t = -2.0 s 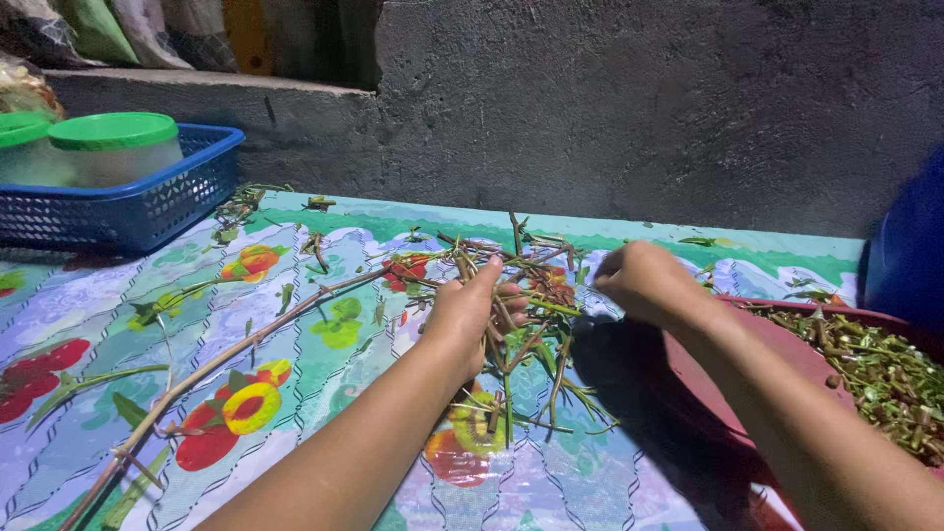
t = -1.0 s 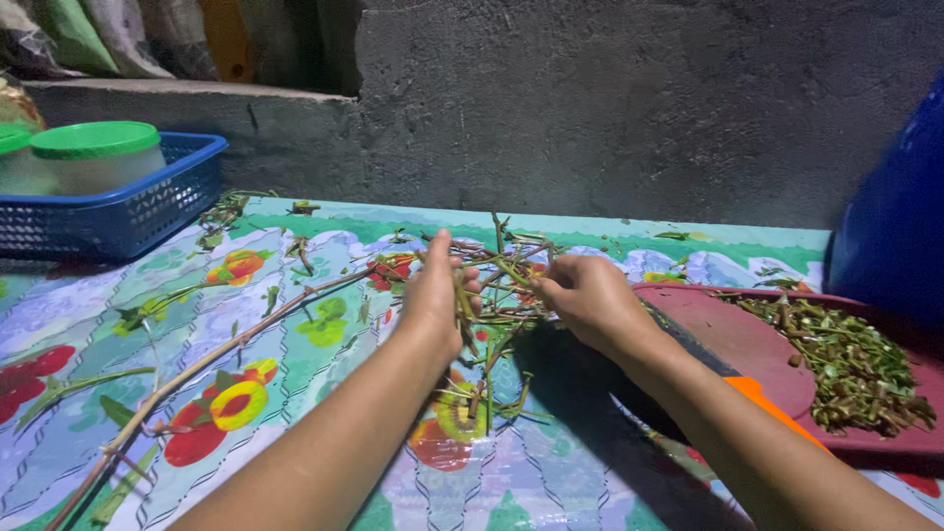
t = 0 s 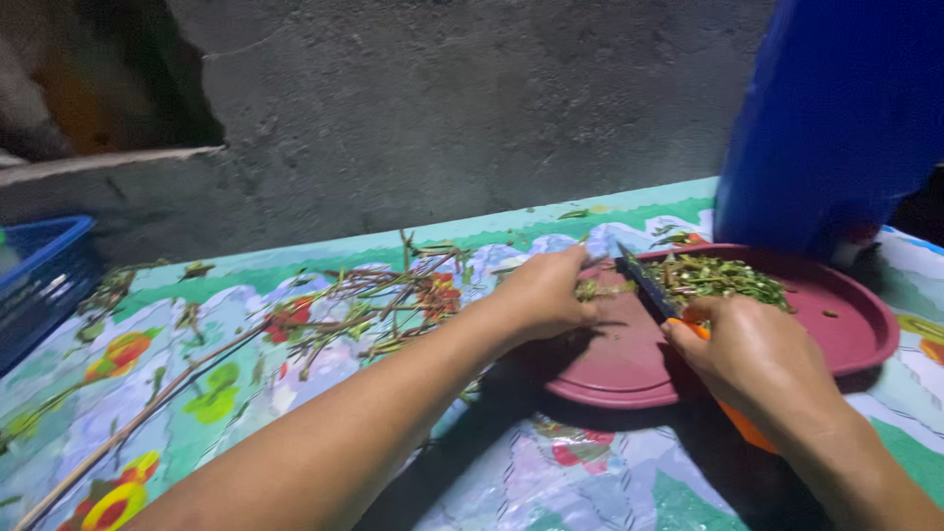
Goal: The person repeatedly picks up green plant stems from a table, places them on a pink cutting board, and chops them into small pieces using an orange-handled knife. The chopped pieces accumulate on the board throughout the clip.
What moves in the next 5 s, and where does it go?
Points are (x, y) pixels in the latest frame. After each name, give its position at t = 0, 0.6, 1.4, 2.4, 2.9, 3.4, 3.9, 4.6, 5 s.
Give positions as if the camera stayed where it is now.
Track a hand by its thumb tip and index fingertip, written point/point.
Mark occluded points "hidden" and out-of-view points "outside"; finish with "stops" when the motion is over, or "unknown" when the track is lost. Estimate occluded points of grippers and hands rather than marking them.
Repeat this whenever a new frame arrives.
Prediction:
orange-handled knife: (673, 323) (682, 334) (683, 332) (687, 329) (695, 315) (700, 315) (695, 317) (652, 335) (629, 336)
bunch of green plant stems: (590, 292) (597, 327) (595, 315) (596, 307) (597, 307) (572, 321) (581, 327) (584, 313) (579, 315)
left hand: (599, 312)/(581, 263) (591, 342)/(593, 309) (605, 279)/(591, 270) (577, 319)/(590, 301) (596, 322)/(594, 304) (562, 298)/(580, 287) (576, 349)/(573, 311) (577, 316)/(562, 311) (577, 320)/(572, 308)
right hand: (666, 330)/(687, 319) (673, 319)/(682, 324) (676, 313)/(681, 324) (696, 321)/(682, 320) (699, 319)/(694, 306) (704, 314)/(701, 291) (697, 318)/(695, 302) (660, 345)/(651, 332) (634, 345)/(628, 351)

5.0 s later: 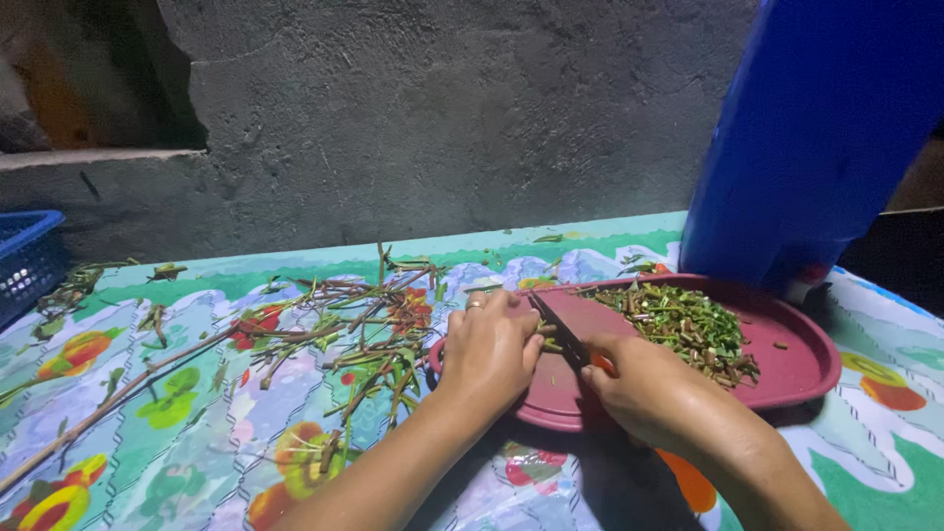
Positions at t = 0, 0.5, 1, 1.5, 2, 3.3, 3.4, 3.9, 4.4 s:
orange-handled knife: (590, 360) (613, 361) (584, 361) (589, 370) (563, 350) (549, 347) (550, 338) (601, 395) (588, 393)
right hand: (592, 369)/(587, 375) (607, 367)/(608, 368) (584, 367)/(577, 359) (588, 384)/(586, 336) (565, 360)/(552, 332) (551, 367)/(539, 312) (565, 365)/(547, 325) (605, 397)/(576, 358) (602, 427)/(580, 365)

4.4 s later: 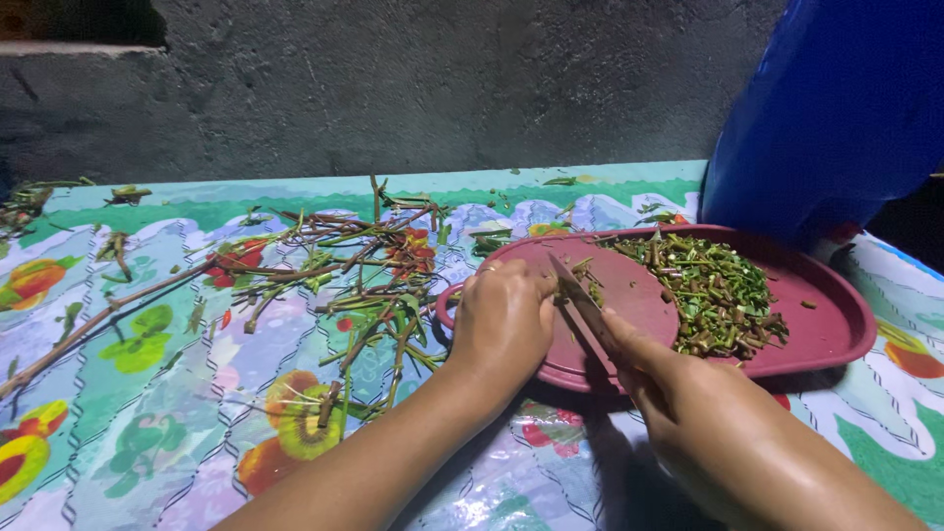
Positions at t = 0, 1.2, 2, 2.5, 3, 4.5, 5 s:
orange-handled knife: (612, 351) (673, 322) (580, 306) (612, 344) (643, 324) (639, 336) (600, 323)
right hand: (627, 388)/(603, 321) (680, 330)/(649, 282) (591, 336)/(566, 280) (625, 375)/(573, 292) (634, 325)/(616, 265) (656, 383)/(638, 318) (586, 335)/(571, 282)

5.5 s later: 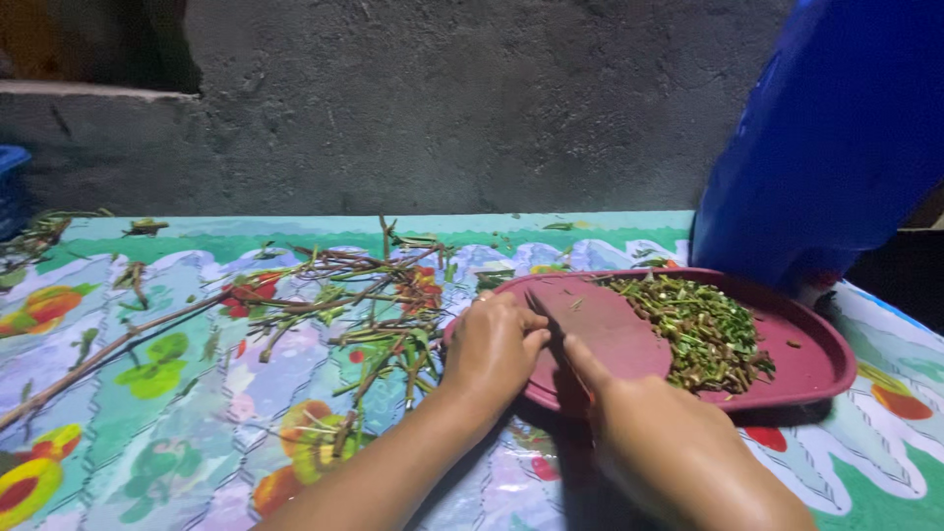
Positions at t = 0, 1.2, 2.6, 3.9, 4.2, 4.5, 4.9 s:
orange-handled knife: (580, 369) (562, 359) (615, 403) (616, 402) (602, 403) (571, 367) (638, 390)
left hand: (547, 336)/(541, 324) (535, 337)/(534, 325) (536, 333)/(533, 323) (538, 343)/(524, 320) (529, 340)/(525, 324) (525, 339)/(518, 329) (535, 336)/(520, 323)
right hand: (611, 415)/(573, 345) (590, 395)/(554, 319) (627, 442)/(593, 363) (619, 448)/(593, 371) (637, 460)/(584, 358) (589, 390)/(552, 329) (632, 420)/(610, 360)

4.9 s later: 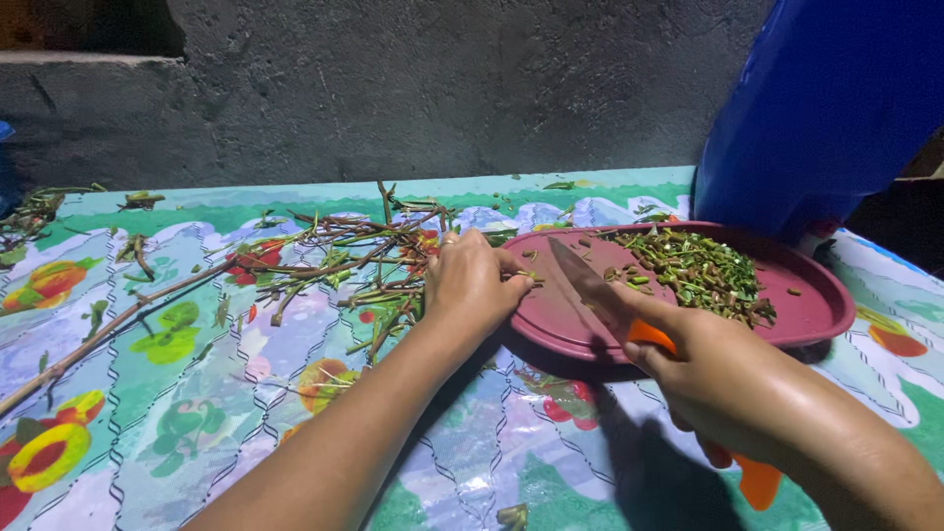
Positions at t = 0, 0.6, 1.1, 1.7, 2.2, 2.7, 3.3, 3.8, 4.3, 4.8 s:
orange-handled knife: (631, 326) (539, 287) (605, 323) (569, 318) (558, 306) (602, 338) (556, 310) (597, 334) (644, 317) (606, 337)
left hand: (531, 284)/(516, 273) (519, 280)/(511, 270) (519, 268)/(506, 252) (522, 275)/(517, 271) (524, 279)/(520, 274) (539, 277)/(535, 270) (530, 283)/(528, 277) (534, 272)/(518, 261) (545, 287)/(539, 256) (539, 284)/(529, 278)
right hand: (625, 353)/(604, 301) (564, 329)/(530, 261) (635, 368)/(598, 287) (597, 353)/(555, 277) (552, 314)/(541, 264) (624, 369)/(583, 290) (585, 341)/(553, 276) (610, 361)/(575, 295) (634, 340)/(630, 283) (622, 364)/(589, 306)

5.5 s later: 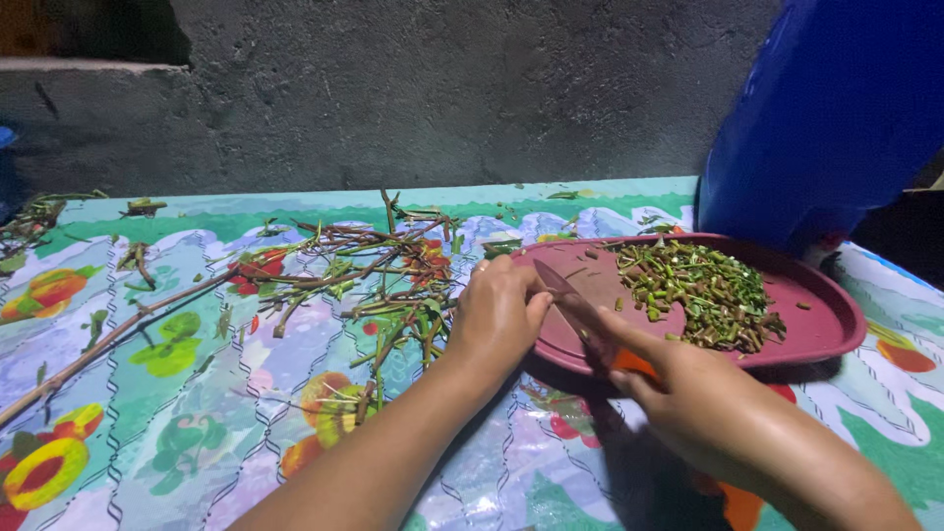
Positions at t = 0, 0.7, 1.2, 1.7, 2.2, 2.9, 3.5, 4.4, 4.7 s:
orange-handled knife: (617, 355) (617, 369) (609, 368) (628, 350) (606, 356) (638, 341) (594, 350) (737, 332) (669, 329)
round pink cutting board: (597, 304) (597, 304) (597, 304) (597, 304) (597, 304) (597, 304) (597, 304) (639, 319) (620, 320)
left hand: (547, 298)/(537, 293) (548, 306)/(543, 302) (543, 296)/(531, 296) (543, 300)/(545, 292) (542, 298)/(532, 298) (538, 289)/(535, 287) (512, 280)/(496, 233) (552, 315)/(534, 282) (505, 272)/(513, 257)
right hand: (619, 383)/(595, 317) (640, 408)/(603, 326) (630, 407)/(585, 324) (648, 387)/(609, 307) (638, 401)/(595, 321) (637, 366)/(616, 301) (590, 380)/(576, 321) (719, 353)/(729, 302) (673, 357)/(698, 283)

